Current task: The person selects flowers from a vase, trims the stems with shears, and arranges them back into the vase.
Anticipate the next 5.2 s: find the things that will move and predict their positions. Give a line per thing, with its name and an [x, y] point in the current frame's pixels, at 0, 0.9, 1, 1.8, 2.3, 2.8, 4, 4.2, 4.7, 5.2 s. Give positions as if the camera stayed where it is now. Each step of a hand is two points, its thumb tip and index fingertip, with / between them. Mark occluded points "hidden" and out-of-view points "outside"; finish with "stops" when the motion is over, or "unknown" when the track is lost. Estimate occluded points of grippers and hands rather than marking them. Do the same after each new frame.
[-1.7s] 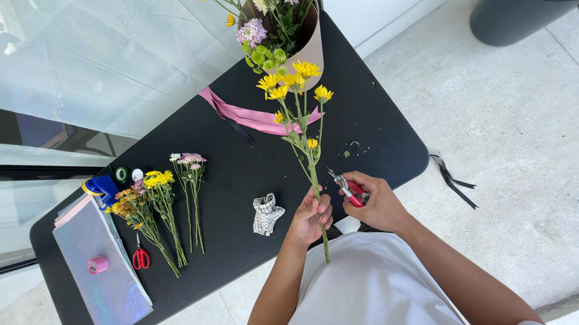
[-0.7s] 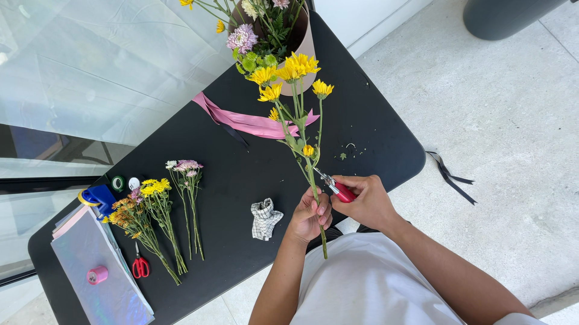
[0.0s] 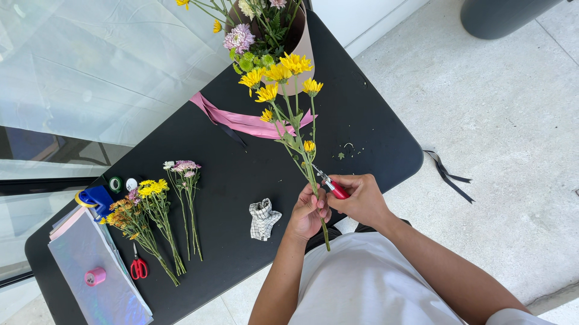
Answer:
yellow chrysanthemum stem: [295, 131] [294, 134] [294, 134] [306, 136] [309, 139] [292, 136] [286, 154] [282, 153] [296, 145] [262, 156]
red-handled pruning shears: [332, 185] [331, 184] [331, 184] [348, 155] [345, 154] [366, 141] [369, 148] [368, 148] [373, 152] [373, 152]
left hand: [316, 197]/[319, 188] [318, 191]/[321, 182] [318, 190]/[321, 182] [318, 198]/[324, 189] [321, 201]/[326, 190] [311, 198]/[316, 187] [312, 210]/[309, 197] [312, 208]/[308, 196] [316, 202]/[307, 190] [272, 231]/[277, 223]
right hand: [327, 201]/[326, 180] [326, 199]/[326, 181] [326, 198]/[326, 180] [325, 165]/[336, 156] [321, 167]/[334, 155] [344, 151]/[356, 141] [364, 152]/[370, 136] [365, 156]/[370, 137] [305, 198]/[299, 187] [264, 212]/[261, 210]

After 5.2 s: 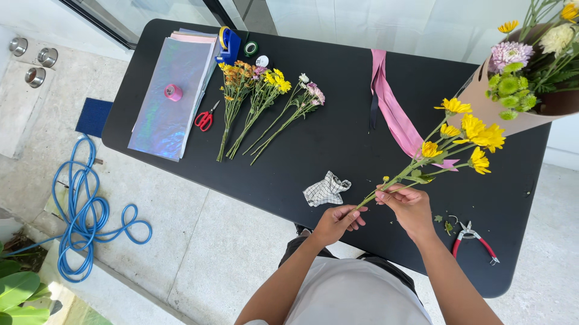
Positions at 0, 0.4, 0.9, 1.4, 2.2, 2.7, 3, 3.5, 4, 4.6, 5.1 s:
yellow chrysanthemum stem: [427, 158] [342, 119] [281, 111] [277, 110] [291, 114] [293, 94] [309, 67] [293, 44] [305, 23] [305, 17] [314, 7]
bunch of pink and white flowers: [293, 112] [293, 112] [293, 112] [293, 112] [300, 112] [306, 90] [330, 63] [316, 38] [330, 22] [335, 10] outside
left hand: [359, 212]/[365, 210] [270, 177]/[280, 175] [218, 170]/[224, 167] [246, 151]/[246, 141] [276, 146]/[272, 145] [295, 142]/[299, 146] [303, 130]/[311, 130] [296, 93]/[309, 92] [297, 95]/[319, 89] [295, 99]/[313, 87] [287, 112]/[306, 102]
right hand: [378, 196]/[378, 192] [309, 152]/[310, 150] [262, 132]/[267, 131] [264, 130]/[272, 137] [268, 132]/[280, 136] [270, 111]/[274, 113] [279, 102]/[285, 93] [272, 169]/[283, 148] [283, 157]/[291, 147] [292, 153]/[289, 147] [297, 146]/[291, 145]

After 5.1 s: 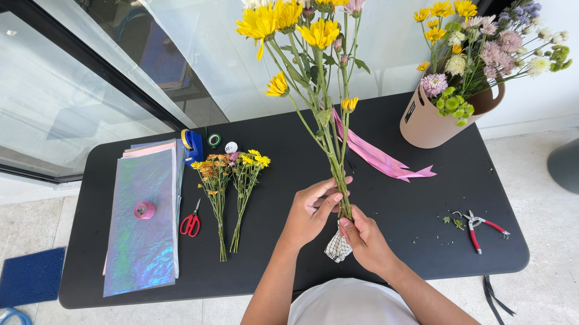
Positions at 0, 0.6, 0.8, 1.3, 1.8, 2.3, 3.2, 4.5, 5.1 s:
yellow chrysanthemum stem: [318, 104] [318, 104] [323, 96] [325, 97] [321, 105] [327, 108] [325, 111] [302, 122] [219, 164]
bunch of pink and white flowers: [337, 86] [349, 87] [349, 82] [337, 84] [327, 92] [330, 96] [326, 98] [314, 107] [227, 148]
left hand: [340, 195]/[348, 179] [339, 201]/[341, 187] [345, 206]/[342, 193] [349, 214]/[342, 206] [346, 188]/[353, 189] [346, 186]/[354, 187] [343, 183]/[352, 181] [336, 199]/[347, 210] [293, 232]/[304, 229]
right hand: [342, 220]/[334, 221] [349, 216]/[337, 209] [348, 218]/[335, 212] [347, 218]/[333, 213] [349, 218]/[338, 216] [356, 226]/[338, 215] [349, 239]/[355, 227] [356, 239]/[342, 246] [315, 256]/[321, 267]

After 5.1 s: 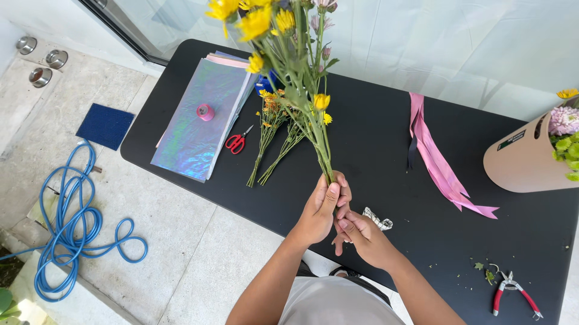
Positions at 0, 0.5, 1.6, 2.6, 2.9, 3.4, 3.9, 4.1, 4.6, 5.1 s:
yellow chrysanthemum stem: [299, 90] [229, 84] [136, 98] [165, 115] [175, 109] [172, 105] [177, 112] [178, 115] [176, 115] [168, 87]
bunch of pink and white flowers: [315, 77] [247, 65] [148, 84] [180, 102] [189, 96] [186, 91] [190, 100] [191, 103] [191, 102] [178, 77]
strip of clear tape: hidden hidden hidden hidden hidden [253, 90] [257, 90] [260, 92] [271, 101] [217, 90]
left hand: [336, 185]/[346, 189] [250, 176]/[262, 190] [152, 161]/[159, 174] [167, 165]/[175, 175] [169, 158]/[178, 171] [166, 153]/[171, 165] [164, 160]/[169, 173] [162, 163]/[167, 176] [160, 160]/[166, 176] [153, 133]/[154, 147]
right hand: [341, 220]/[340, 232] [272, 215]/[269, 223] [242, 129]/[243, 135] [262, 79]/[268, 84] [259, 75]/[260, 77] [252, 100]/[251, 100] [257, 92]/[252, 104] [261, 93]/[256, 103] [272, 102]/[267, 112] [217, 93]/[216, 104]

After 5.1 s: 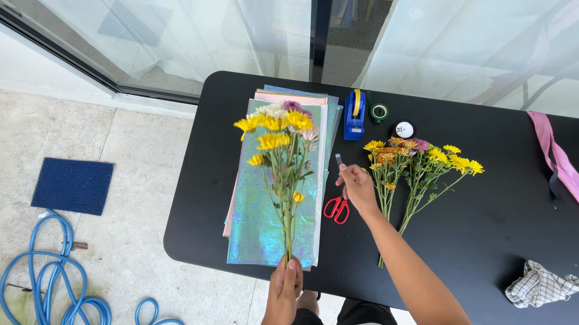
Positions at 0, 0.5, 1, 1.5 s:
yellow chrysanthemum stem: [282, 176] [375, 164] [481, 197] [520, 208]
bunch of pink and white flowers: [295, 158] [396, 158] [510, 202] [552, 213]
strip of clear tape: [339, 160] [363, 262] [414, 302] [455, 317]
left hand: [293, 259]/[299, 279] [333, 258]/[340, 267] [398, 291]/[400, 296] [432, 292]/[436, 303]
right hand: [342, 166]/[341, 180] [372, 269]/[384, 284] [421, 308]/outside outside

